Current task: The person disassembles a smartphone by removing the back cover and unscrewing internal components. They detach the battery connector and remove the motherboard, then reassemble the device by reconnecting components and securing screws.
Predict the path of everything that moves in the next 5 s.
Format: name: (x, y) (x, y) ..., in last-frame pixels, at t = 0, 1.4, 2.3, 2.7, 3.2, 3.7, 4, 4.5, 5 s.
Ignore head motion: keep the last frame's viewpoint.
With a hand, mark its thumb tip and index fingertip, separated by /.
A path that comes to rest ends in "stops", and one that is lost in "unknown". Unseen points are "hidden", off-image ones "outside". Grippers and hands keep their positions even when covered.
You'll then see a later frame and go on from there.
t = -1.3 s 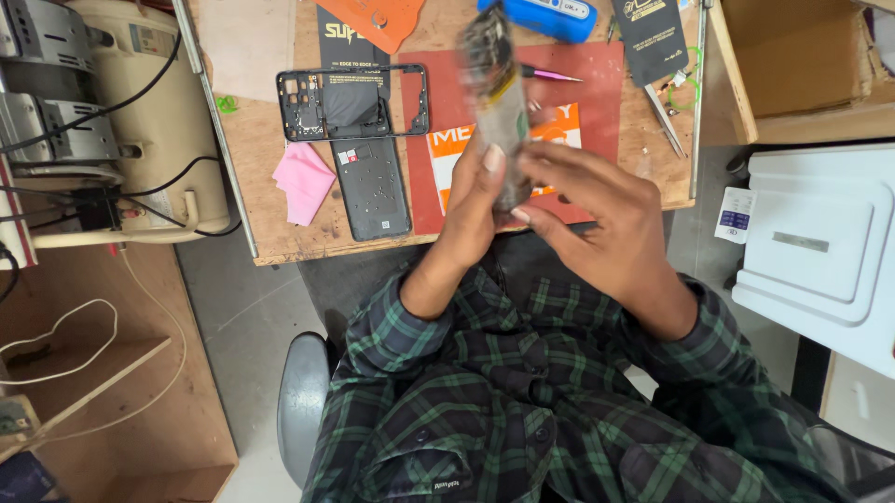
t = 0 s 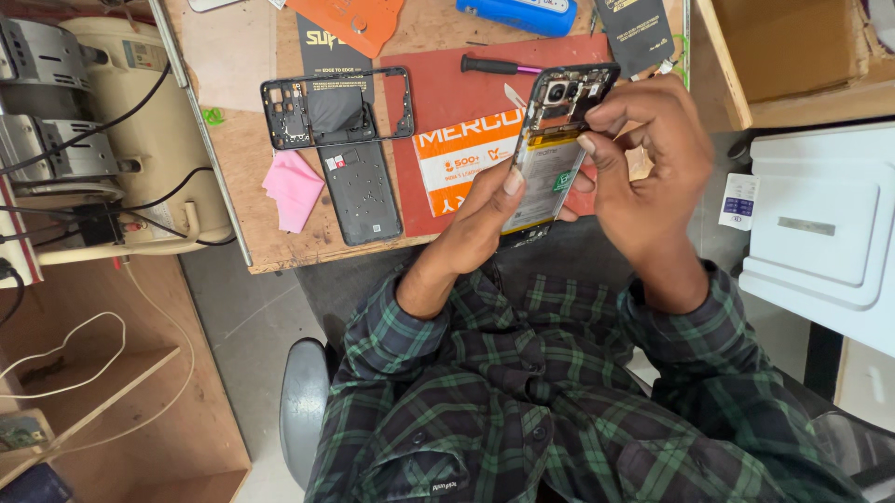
opened smartphone with exposed battery: (550, 156) (426, 130) (415, 126) (416, 129) (415, 127) (476, 143) (494, 164) (489, 159) (480, 161)
black and purple screwdriver: (509, 68) (509, 68) (509, 68) (509, 68) (509, 68) (509, 68) (509, 68) (502, 72) (585, 86)
small black speaker module: (523, 235) (483, 207) (478, 205) (480, 212) (482, 205) (545, 167) (551, 151) (537, 154) (537, 154)
left hand: (512, 174)/(567, 153) (398, 180)/(446, 126) (380, 166)/(439, 106) (371, 167)/(440, 102) (379, 173)/(435, 97) (435, 174)/(445, 109) (466, 205)/(415, 142) (500, 211)/(485, 128) (509, 211)/(504, 143)
right hand: (584, 126)/(602, 118) (523, 184)/(523, 167) (522, 187)/(524, 167) (534, 192)/(529, 183) (525, 196)/(530, 156) (532, 207)/(540, 108) (552, 188)/(536, 109) (515, 91)/(517, 65) (562, 111)/(649, 47)

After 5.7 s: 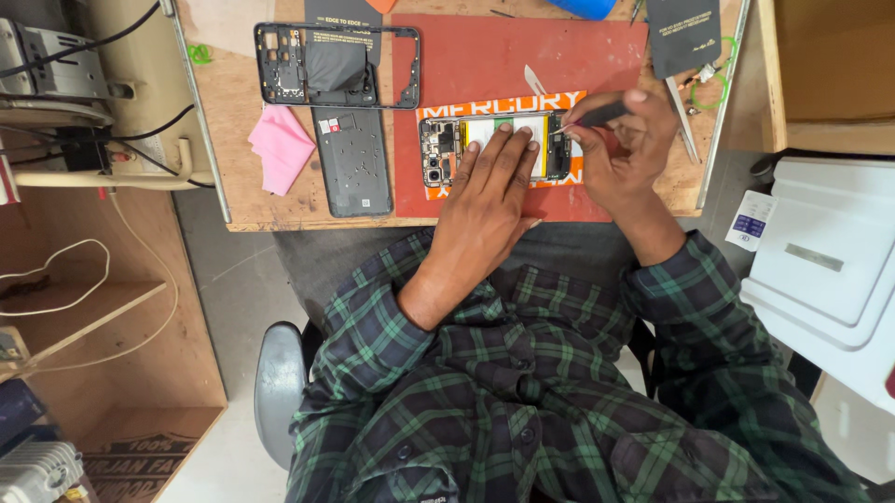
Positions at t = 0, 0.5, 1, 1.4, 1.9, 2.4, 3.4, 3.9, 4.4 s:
black and purple screwdriver: (590, 119) (586, 119) (585, 117) (573, 127) (574, 129) (588, 122) (593, 121) (599, 116) (601, 116)
left hand: (536, 227)/(532, 143) (536, 226)/(531, 142) (533, 229)/(529, 141) (535, 222)/(529, 141) (536, 217)/(528, 139) (537, 210)/(529, 141) (548, 148)/(544, 123) (555, 135)/(547, 123) (553, 137)/(547, 123)
right hand: (574, 121)/(638, 83) (568, 126)/(627, 93) (561, 128)/(623, 92) (557, 128)/(595, 107) (576, 115)/(590, 96) (567, 116)/(597, 86) (583, 121)/(601, 96) (582, 116)/(616, 85) (576, 120)/(611, 85)

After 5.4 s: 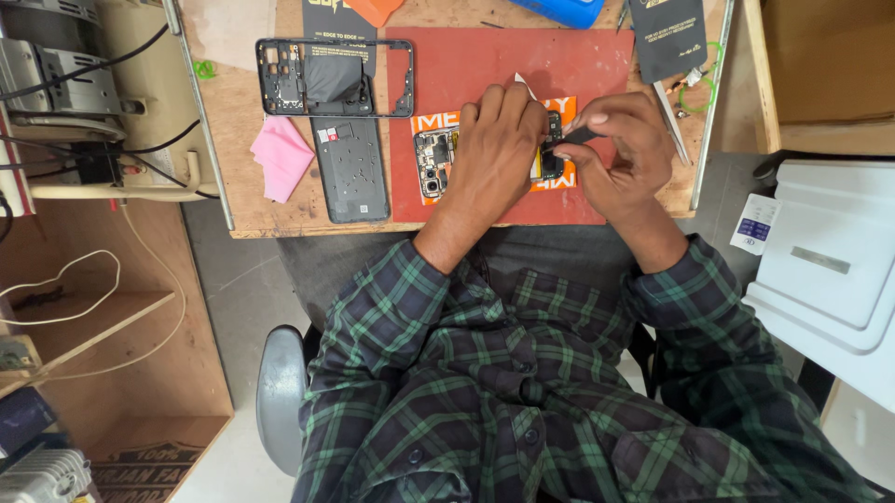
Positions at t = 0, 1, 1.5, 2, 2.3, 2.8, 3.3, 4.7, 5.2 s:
black and purple screwdriver: (575, 136) (577, 134) (562, 149) (561, 145) (559, 149) (559, 152) (558, 149) (567, 149) (566, 146)
left hand: (526, 140)/(536, 125) (534, 136)/(536, 128) (530, 141)/(538, 125) (534, 133)/(534, 118) (526, 135)/(526, 121) (350, 141)/(351, 137) (349, 133)/(345, 135) (544, 180)/(541, 154) (550, 169)/(543, 153)
right hand: (552, 148)/(594, 115) (560, 148)/(602, 112) (560, 143)/(580, 136) (555, 154)/(579, 131) (546, 159)/(578, 135) (558, 157)/(574, 140) (554, 148)/(575, 139) (568, 152)/(588, 127) (556, 153)/(579, 129)

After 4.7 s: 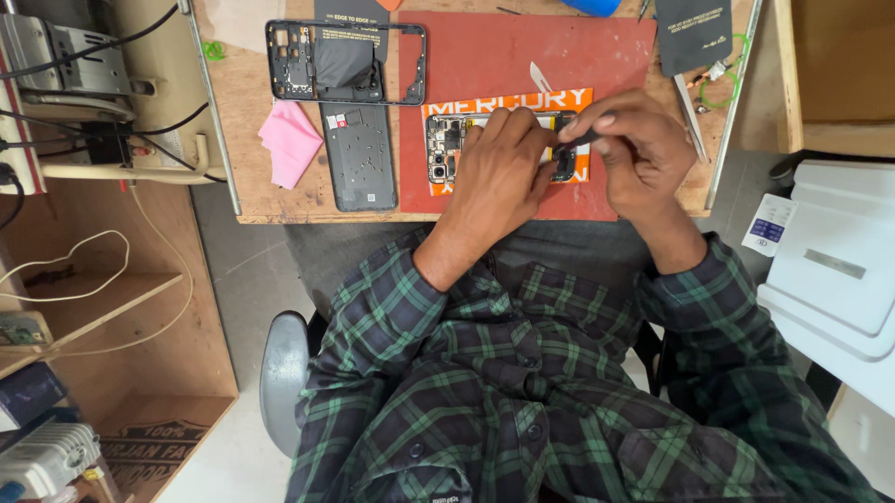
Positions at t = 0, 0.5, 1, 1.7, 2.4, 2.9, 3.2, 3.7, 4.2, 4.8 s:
black and purple screwdriver: (580, 138) (579, 135) (647, 99) (634, 102) (654, 101) (603, 137) (605, 137) (613, 132) (610, 152) (608, 139)
left hand: (554, 171)/(553, 143) (561, 160)/(555, 143) (543, 157)/(545, 143) (348, 140)/(354, 137) (406, 147)/(391, 125) (538, 183)/(526, 105) (535, 183)/(523, 103) (532, 183)/(514, 104) (524, 184)/(505, 104) (522, 181)/(503, 103)
right hand: (581, 142)/(603, 116) (569, 143)/(595, 117) (636, 98)/(698, 57) (623, 104)/(681, 65) (648, 106)/(679, 55) (588, 134)/(580, 121) (588, 130)/(582, 121) (589, 131)/(576, 131) (573, 161)/(566, 134) (569, 135)/(573, 124)

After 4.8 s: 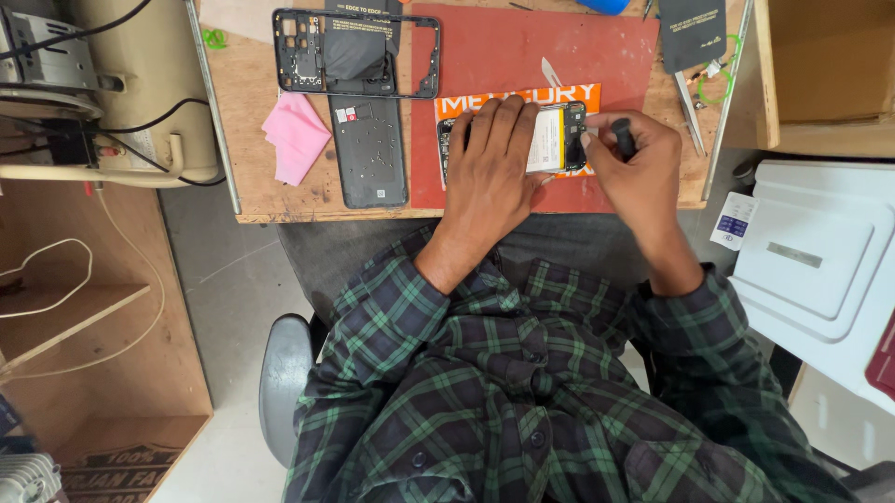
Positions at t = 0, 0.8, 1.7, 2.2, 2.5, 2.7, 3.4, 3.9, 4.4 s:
black and purple screwdriver: (624, 140) (590, 114) (623, 109) (712, 102) (697, 111) (668, 108) (414, 155) (410, 174) (409, 175)
small black speaker module: (576, 137) (577, 106) (596, 124) (640, 114) (629, 72) (591, 67) (382, 119) (375, 140) (372, 138)
left hand: (541, 181)/(530, 103) (546, 179)/(527, 105) (544, 181)/(525, 106) (541, 183)/(528, 106) (535, 183)/(529, 103) (535, 181)/(527, 102) (539, 159)/(532, 98) (544, 171)/(535, 99) (542, 163)/(536, 96)
right hand: (585, 136)/(589, 126) (571, 122)/(587, 108) (593, 128)/(609, 117) (662, 97)/(674, 70) (644, 92)/(658, 88) (620, 87)/(631, 80) (420, 154)/(408, 139) (395, 179)/(388, 170) (397, 168)/(385, 158)

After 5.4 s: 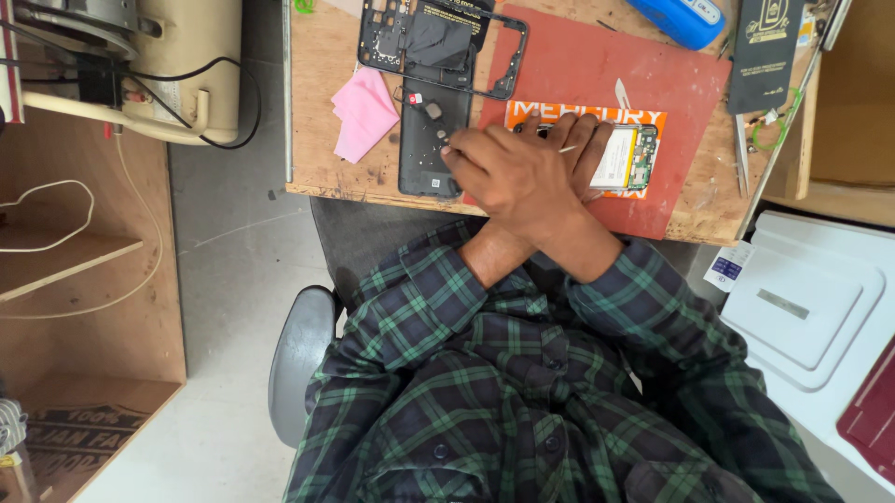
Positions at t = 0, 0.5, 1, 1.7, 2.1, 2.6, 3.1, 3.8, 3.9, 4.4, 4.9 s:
black and purple screwdriver: (475, 175) (477, 189) (480, 199) (485, 192) (479, 208) (491, 187) (478, 207) (453, 203) (452, 202) (463, 184) (475, 163)
small black speaker module: (435, 119) (443, 136) (445, 148) (461, 137) (446, 155) (449, 140) (448, 157) (413, 152) (413, 152) (417, 140) (427, 133)
left hand: (594, 170)/(604, 117) (593, 173)/(603, 120) (596, 176)/(605, 118) (597, 177)/(603, 117) (600, 180)/(603, 116) (595, 177)/(602, 115) (600, 181)/(603, 117) (592, 195)/(603, 120) (590, 194)/(601, 121) (592, 181)/(598, 120) (595, 185)/(599, 121)
right hand: (462, 168)/(455, 156) (466, 177)/(457, 165) (469, 187)/(468, 178) (483, 172)/(484, 166) (477, 195)/(477, 193) (488, 183)/(477, 161) (474, 198)/(472, 195) (445, 192)/(441, 185) (446, 194)/(438, 186) (461, 170)/(448, 161) (473, 165)/(459, 151)

